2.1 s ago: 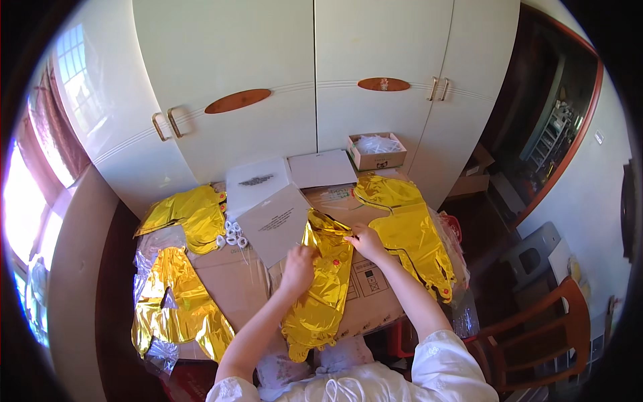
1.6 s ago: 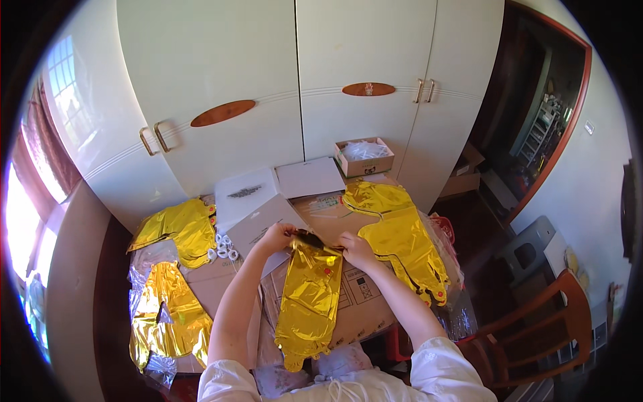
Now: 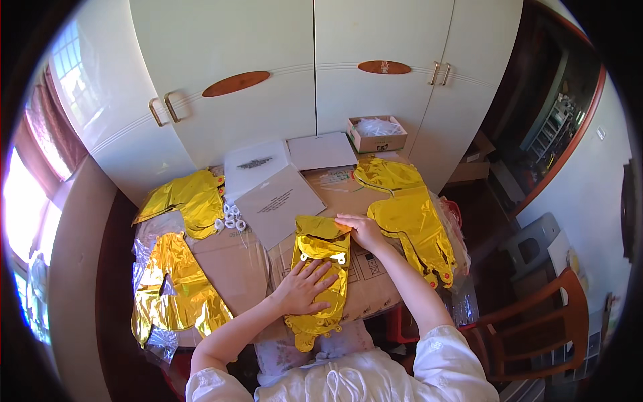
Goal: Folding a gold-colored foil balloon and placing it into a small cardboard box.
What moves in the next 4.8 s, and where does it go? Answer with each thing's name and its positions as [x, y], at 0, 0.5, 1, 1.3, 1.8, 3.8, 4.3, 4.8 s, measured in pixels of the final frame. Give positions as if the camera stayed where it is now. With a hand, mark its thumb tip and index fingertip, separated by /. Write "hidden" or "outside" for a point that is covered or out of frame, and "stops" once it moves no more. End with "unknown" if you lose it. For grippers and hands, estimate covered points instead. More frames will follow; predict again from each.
gold foil balloon: [320, 278] [319, 280] [315, 291] [315, 295] [317, 291] [322, 263] [321, 232] [321, 227]
left hand: [329, 303]/[335, 274] [328, 304]/[328, 278] [325, 300]/[334, 280] [327, 301]/[338, 282] [328, 302]/[341, 285] [293, 280]/[308, 272] [306, 258]/[302, 260] [309, 250]/[300, 257]
right hand: [350, 226]/[336, 218] [346, 244]/[334, 237] [340, 292]/[331, 285] [341, 302]/[331, 295] [342, 286]/[334, 279] [345, 282]/[336, 279] [347, 252]/[342, 254] [342, 248]/[348, 242]

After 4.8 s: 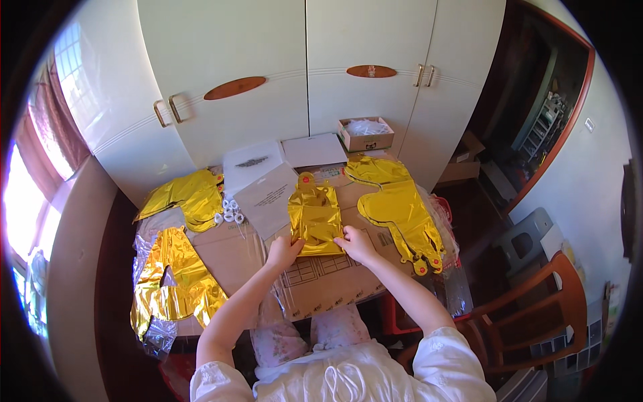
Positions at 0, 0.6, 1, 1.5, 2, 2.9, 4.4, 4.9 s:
gold foil balloon: [315, 219] [317, 221] [318, 223] [320, 219] [313, 250] [311, 233] stops
left hand: [304, 240]/[296, 248] [303, 240]/[291, 236] [302, 241]/[291, 235] [304, 245]/[294, 235] [296, 282]/[301, 274] [298, 263]/[291, 267] [294, 260]/[285, 256] [296, 266]/[281, 251]
right hand: [336, 240]/[341, 234] [336, 238]/[344, 224] [338, 245]/[347, 226] [341, 253]/[341, 248] [347, 275]/[338, 267] [336, 258]/[344, 254] [333, 270]/[334, 257] [335, 260]/[336, 250]

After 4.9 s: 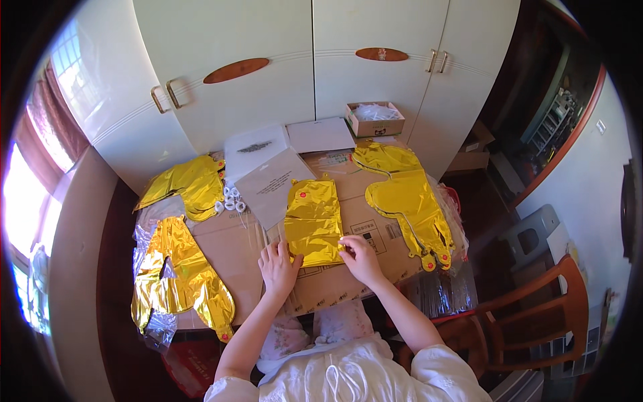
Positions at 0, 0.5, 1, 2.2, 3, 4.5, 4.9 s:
left hand: [299, 257]/[284, 241] [301, 257]/[286, 241] [302, 257]/[287, 244] [304, 257]/[299, 251] [301, 258]/[297, 241] [317, 238]/[317, 215] [313, 236]/[318, 216]
right hand: [340, 252]/[341, 242] [338, 241]/[344, 233] [336, 234]/[341, 230] [333, 233]/[339, 223] [336, 247]/[339, 244] [343, 257]/[335, 244] [339, 242]/[326, 240]

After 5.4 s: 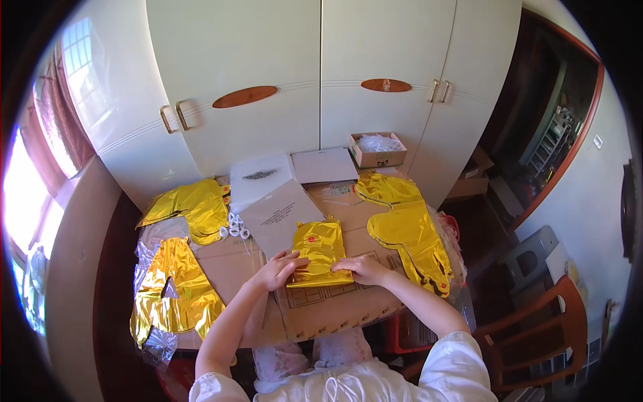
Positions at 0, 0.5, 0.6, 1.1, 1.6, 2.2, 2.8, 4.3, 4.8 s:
left hand: [297, 270]/[307, 259] [300, 275]/[295, 278] [301, 272]/[297, 276] [303, 268]/[295, 274] [297, 259]/[291, 267] [294, 258]/[289, 264] [291, 261]/[289, 263] [324, 261]/[302, 240] [322, 264]/[301, 243]
right hand: [345, 275]/[333, 269] [340, 260]/[338, 260] [341, 256]/[341, 259] [339, 248]/[344, 249] [339, 246]/[342, 251] [338, 249]/[345, 254] [338, 250]/[346, 254] [337, 248]/[346, 243] [321, 256]/[324, 232]

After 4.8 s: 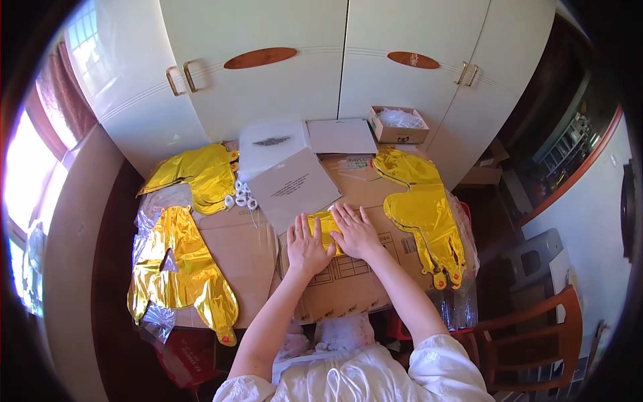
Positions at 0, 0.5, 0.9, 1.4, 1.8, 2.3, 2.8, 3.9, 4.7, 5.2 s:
gold foil balloon: [323, 234] [325, 232] [327, 233] [330, 233] [325, 233] [323, 234] [328, 233] [327, 240] [330, 273] [332, 272]
left hand: [332, 241]/[311, 216] [331, 252]/[303, 217] [306, 243]/[295, 212] [328, 252]/[325, 220] [295, 252]/[299, 230] [298, 266]/[298, 258] [296, 241]/[288, 217] [303, 250]/[302, 241] [294, 292]/[293, 277] [333, 318]/[320, 288]
right hand: [331, 233]/[336, 207] [333, 245]/[343, 206] [339, 251]/[345, 208] unknown

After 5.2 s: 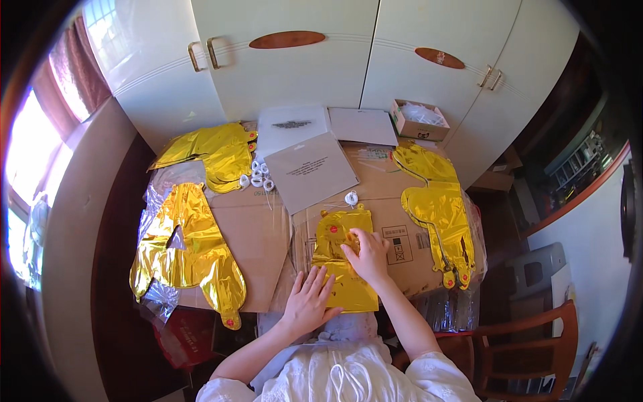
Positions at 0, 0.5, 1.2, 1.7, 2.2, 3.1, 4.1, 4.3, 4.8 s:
gold foil balloon: [344, 261] [344, 262] [343, 260] [344, 260] [345, 259] [345, 261] [345, 258] [344, 255] [345, 238]
left hand: [340, 308]/[331, 277] [343, 311]/[337, 278] [338, 307]/[342, 283] [339, 307]/[343, 282] [335, 298]/[331, 267] [315, 309]/[330, 293] [313, 271]/[325, 261] [312, 267]/[324, 259] [316, 256]/[317, 251]
right hand: [345, 246]/[353, 230] [350, 245]/[350, 236] [346, 258]/[343, 243] [348, 282]/[346, 258] [348, 282]/[342, 259] [349, 282]/[341, 259] [376, 278]/[366, 266] [370, 273]/[362, 263] [365, 257]/[368, 244]

